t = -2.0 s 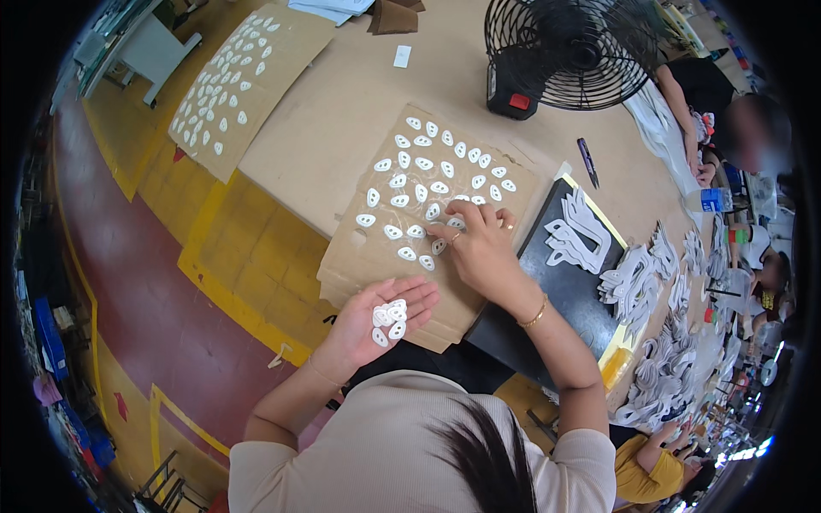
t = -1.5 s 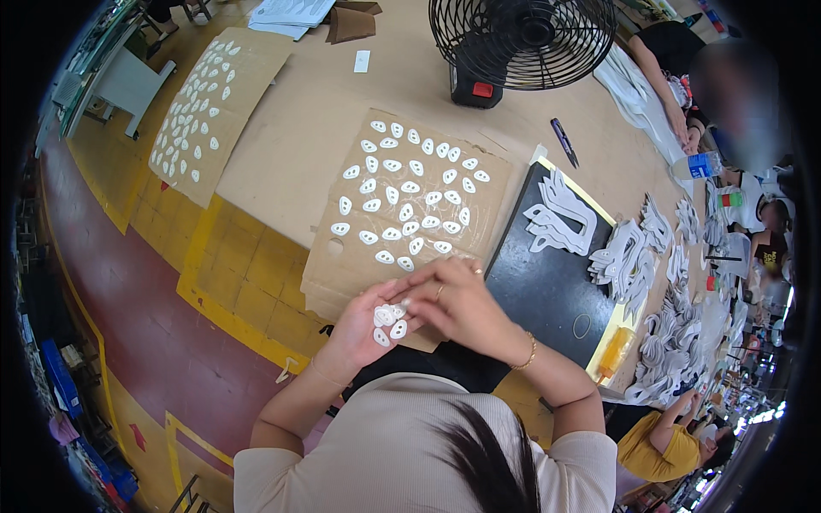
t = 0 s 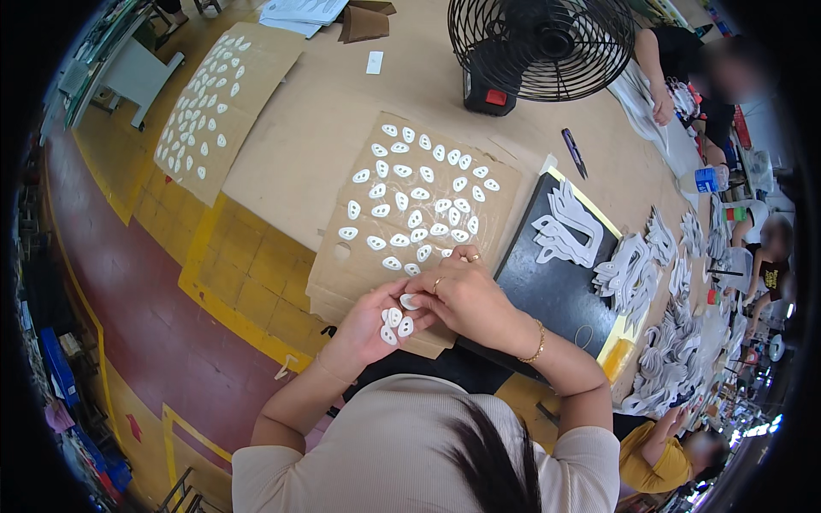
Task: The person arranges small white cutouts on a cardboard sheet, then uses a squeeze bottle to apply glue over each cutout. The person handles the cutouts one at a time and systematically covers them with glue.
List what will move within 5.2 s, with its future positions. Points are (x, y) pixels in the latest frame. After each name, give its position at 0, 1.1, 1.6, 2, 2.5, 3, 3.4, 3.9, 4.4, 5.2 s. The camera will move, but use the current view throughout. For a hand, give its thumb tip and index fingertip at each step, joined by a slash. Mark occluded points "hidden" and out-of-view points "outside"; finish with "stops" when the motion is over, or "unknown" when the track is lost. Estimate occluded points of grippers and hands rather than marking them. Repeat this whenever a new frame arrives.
small white oval cutout: (409, 301) (439, 193) stops
small white oval cutout: hidden (405, 291) (411, 284) (414, 154) stops
small white oval cutout: (387, 335) (379, 337) (385, 332) (388, 339) (383, 336) (385, 333) (395, 334) (395, 342) (396, 334) (402, 352)
left hand: (400, 280)/(422, 283) (390, 281)/(418, 280) (392, 273)/(415, 263) (394, 281)/(418, 279) (389, 279)/(414, 278) (387, 273)/(416, 272) (394, 272)/(429, 272) (406, 289)/(436, 288) (400, 275)/(434, 274) (408, 290)/(443, 292)
right hand: (421, 303)/(421, 295) (444, 189)/(456, 181) (415, 286)/(416, 276) (430, 157)/(428, 153) (431, 160)/(426, 153) (441, 170)/(427, 150) (418, 325)/(410, 300) (498, 216)/(500, 210) (493, 223)/(489, 211) (425, 331)/(426, 321)

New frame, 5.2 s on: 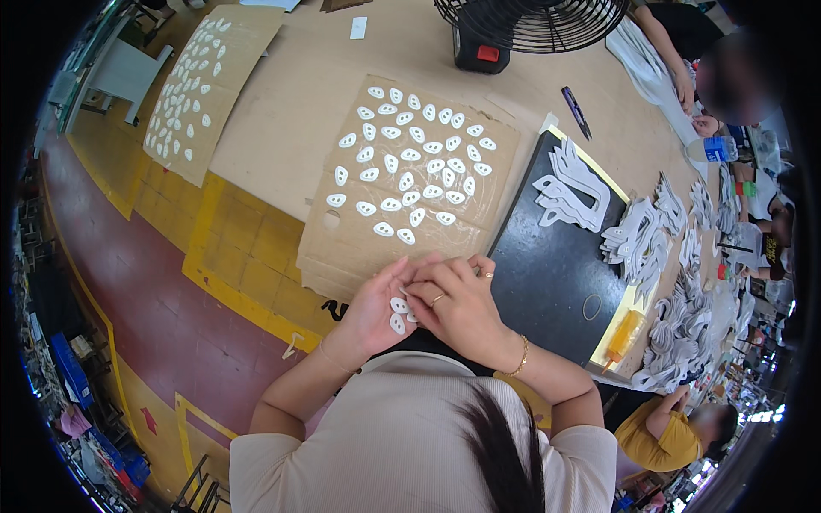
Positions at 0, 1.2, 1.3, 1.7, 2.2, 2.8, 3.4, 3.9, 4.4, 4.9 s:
cardboard sheet with white cutouts: (408, 195) (408, 195) (408, 195) (408, 195) (408, 195) (408, 195) (408, 195) (408, 195) (402, 195) (391, 189)
small white oval cutout: (410, 314) (428, 238) stops
small white oval cutout: (399, 305) (388, 308) (386, 311) (309, 321) (320, 298) (416, 246) (354, 246) (358, 252) stops
small white oval cutout: (398, 324) (391, 325) (390, 327) (369, 320) (341, 310) (340, 308) (339, 306) (401, 269) (379, 246) (509, 351)
left hand: (402, 258)/(440, 260) (394, 266)/(428, 269) (392, 270)/(424, 273) (310, 284)/(325, 306) (298, 260)/(335, 250) (329, 271)/(352, 288) (297, 260)/(327, 257) (305, 272)/(340, 270) (275, 269)/(295, 264) (279, 249)/(291, 220)
right hand: (420, 301)/(422, 291) (415, 310)/(411, 296) (413, 298)/(410, 285) (357, 253)/(356, 246) (341, 304)/(327, 284) (424, 260)/(420, 248) (375, 268)/(363, 248) (398, 291)/(394, 281) (397, 277)/(384, 257) (632, 321)/(659, 321)

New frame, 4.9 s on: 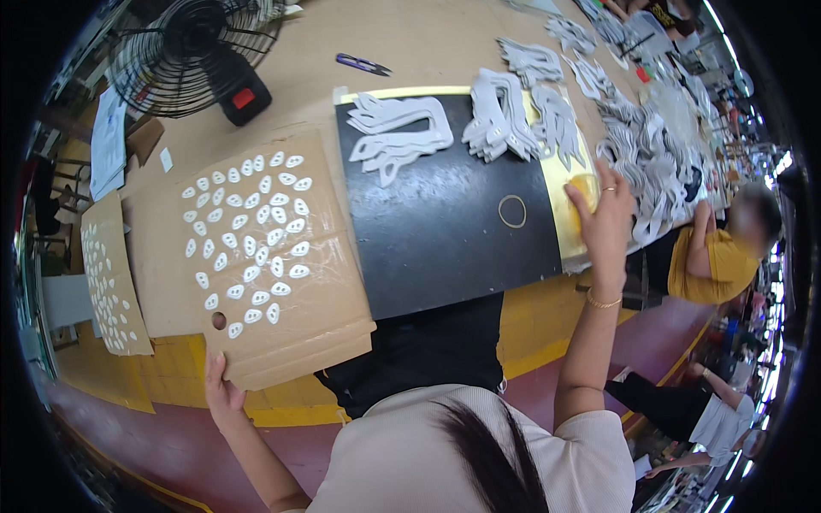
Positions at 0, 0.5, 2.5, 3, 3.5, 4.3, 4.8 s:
cardboard sheet with white cutouts: (267, 253) (265, 260) (436, 254) (436, 254) (436, 254) (427, 261) (428, 262)
glue squeeze bottle with orange nozzle: (581, 199) (593, 191) (579, 230) (565, 228) (557, 198) (538, 171) (536, 170)
left hand: (218, 355)/(220, 327) (252, 385)/(231, 340) unknown
right hand: (566, 191)/(596, 167) (585, 195)/(600, 196) (624, 239)/(572, 200) (612, 238)/(560, 196) (594, 193)/(556, 173) (559, 151)/(540, 146) (558, 149)/(541, 146)

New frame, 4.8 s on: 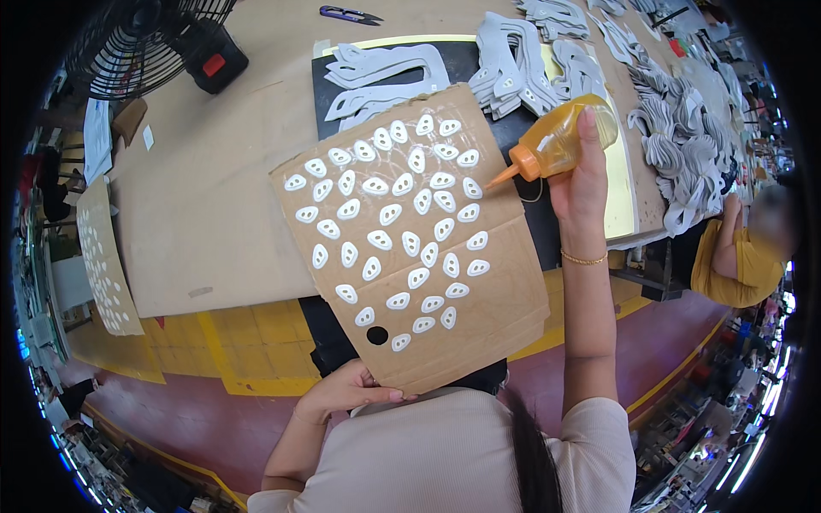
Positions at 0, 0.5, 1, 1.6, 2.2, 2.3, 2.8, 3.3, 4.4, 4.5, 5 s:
glue squeeze bottle with orange nozzle: (559, 139) (557, 142) (536, 124) (553, 165) (529, 175) (529, 166) (560, 135) (546, 155) (547, 125) (547, 127) (537, 142)
left hand: (400, 395)/(413, 376) (399, 388)/(403, 357) (399, 388)/(404, 355) (399, 389)/(405, 356) (401, 387)/(407, 352) stops
right hand: (590, 112)/(567, 106) (565, 121)/(560, 116) (521, 111)/(524, 100) (545, 161)/(558, 147) (482, 186)/(522, 150) (489, 175)/(529, 138) (573, 122)/(570, 112) (539, 149)/(554, 130) (535, 111)/(548, 108) (538, 113)/(548, 111) (536, 133)/(548, 118)

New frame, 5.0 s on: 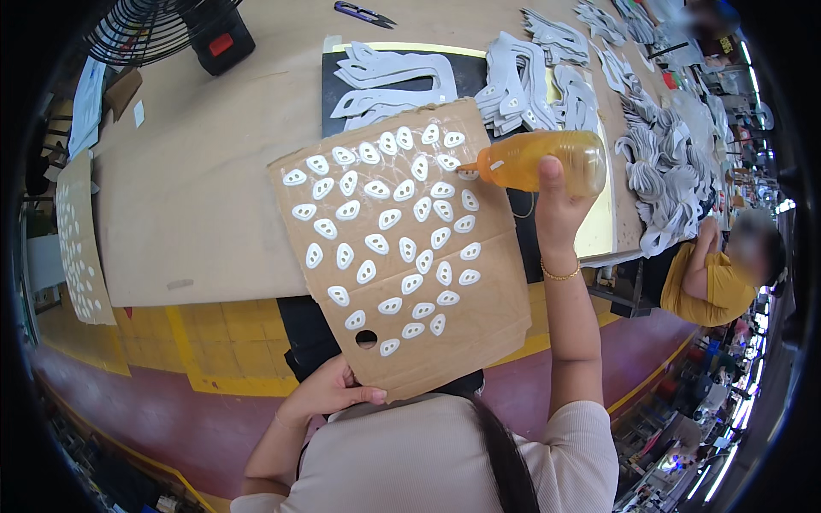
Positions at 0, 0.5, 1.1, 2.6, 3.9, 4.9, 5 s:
glue squeeze bottle with orange nozzle: (539, 163) (521, 170) (524, 141) (541, 123) (536, 113) (506, 118) (498, 122)
right hand: (540, 155)/(550, 141) (501, 167)/(526, 141) (496, 140)/(524, 125) (553, 105)/(546, 104) (548, 92)/(543, 92) (499, 107)/(507, 103) (487, 114)/(500, 107)

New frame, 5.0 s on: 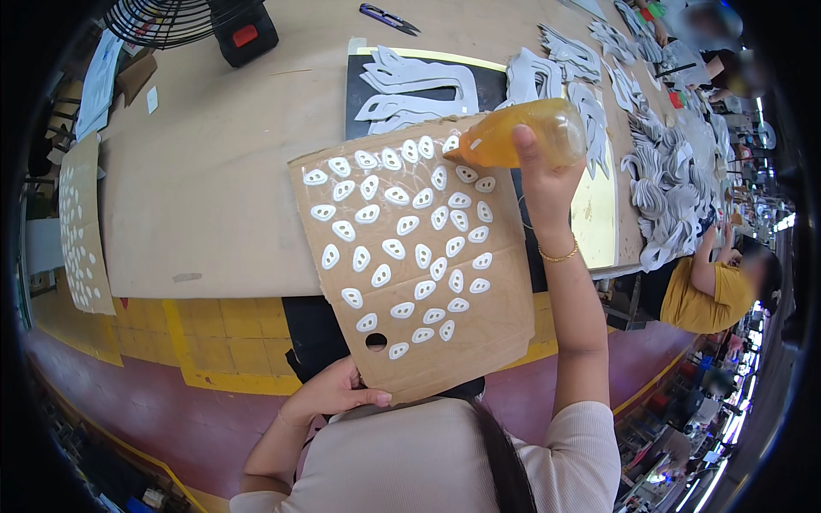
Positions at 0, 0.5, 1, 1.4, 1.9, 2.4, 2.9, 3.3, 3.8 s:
glue squeeze bottle with orange nozzle: (520, 137) (515, 109) (528, 102) (528, 104) (501, 104) (476, 122) (488, 103) (488, 98) (483, 115)
right hand: (511, 129)/(521, 123) (484, 110)/(510, 95) (516, 87)/(523, 84) (542, 81)/(528, 76) (489, 90)/(495, 86) (437, 129)/(466, 110) (453, 104)/(477, 82) (475, 83)/(482, 79) (464, 104)/(477, 97)

